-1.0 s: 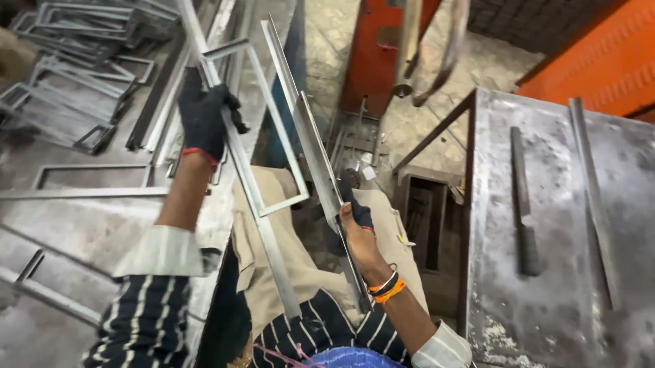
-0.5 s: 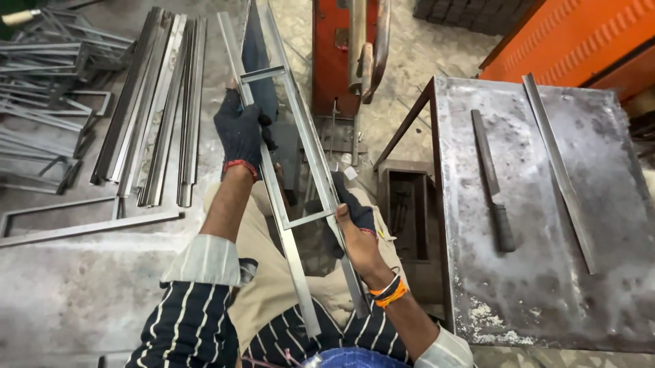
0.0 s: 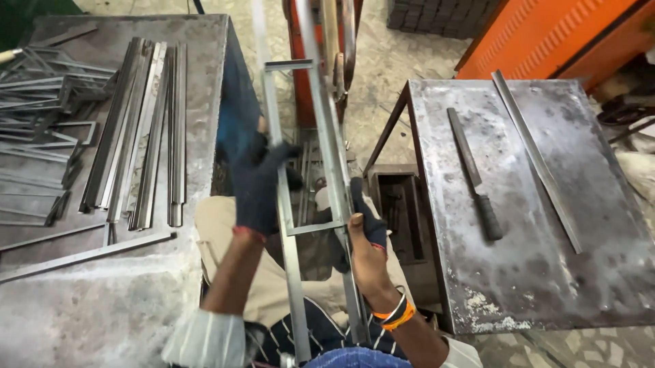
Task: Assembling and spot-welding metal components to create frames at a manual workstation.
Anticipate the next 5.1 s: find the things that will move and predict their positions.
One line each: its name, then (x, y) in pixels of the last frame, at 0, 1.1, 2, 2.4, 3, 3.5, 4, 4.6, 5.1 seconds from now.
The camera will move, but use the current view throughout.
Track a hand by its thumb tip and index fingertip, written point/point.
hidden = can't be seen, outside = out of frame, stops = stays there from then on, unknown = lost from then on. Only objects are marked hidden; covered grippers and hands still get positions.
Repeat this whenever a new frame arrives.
metal rail with rectangular frame attached: (287, 169) (314, 171) (309, 79) (304, 71) (302, 141) (302, 195) (248, 171) (74, 317) outside
long metal channel strip: (332, 164) (355, 166) (353, 87) (349, 88) (345, 141) (348, 196) (291, 170) (100, 284) (32, 344)
flat metal guide plate with hole: (340, 164) (362, 175) hidden hidden hidden hidden (304, 153) (239, 266) (250, 186)
left hand: (282, 143)/(273, 123) (314, 163)/(307, 140) (315, 68)/(304, 35) (314, 67)/(303, 32) (304, 131)/(300, 103) (302, 187)/(295, 153) (258, 163)/(257, 152) (74, 306)/(72, 304) (143, 250)/(128, 242)
right hand: (357, 215)/(342, 208) (368, 219)/(359, 196) (365, 114)/(358, 142) (361, 106)/(353, 122) (357, 193)/(361, 168) (346, 257)/(344, 231) (304, 200)/(324, 223) (261, 271)/(260, 276) (262, 227)/(249, 188)

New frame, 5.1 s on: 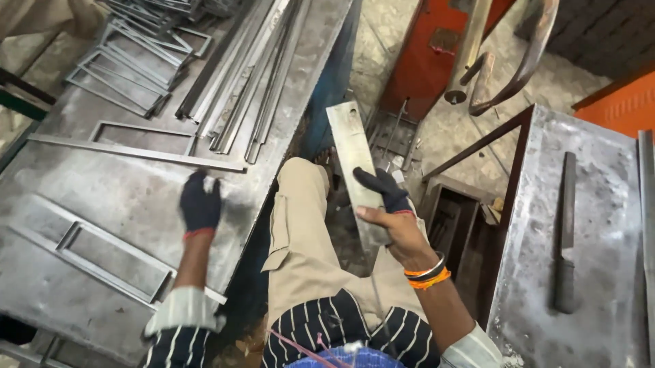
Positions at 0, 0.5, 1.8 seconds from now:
flat metal guide plate with hole: (358, 172) (394, 209) (360, 177)
left hand: (216, 181)/(206, 169) (278, 139)/(267, 126) (335, 146)/(338, 142)
right hand: (355, 217)/(355, 173) (390, 232)/(391, 206) (360, 194)/(364, 185)

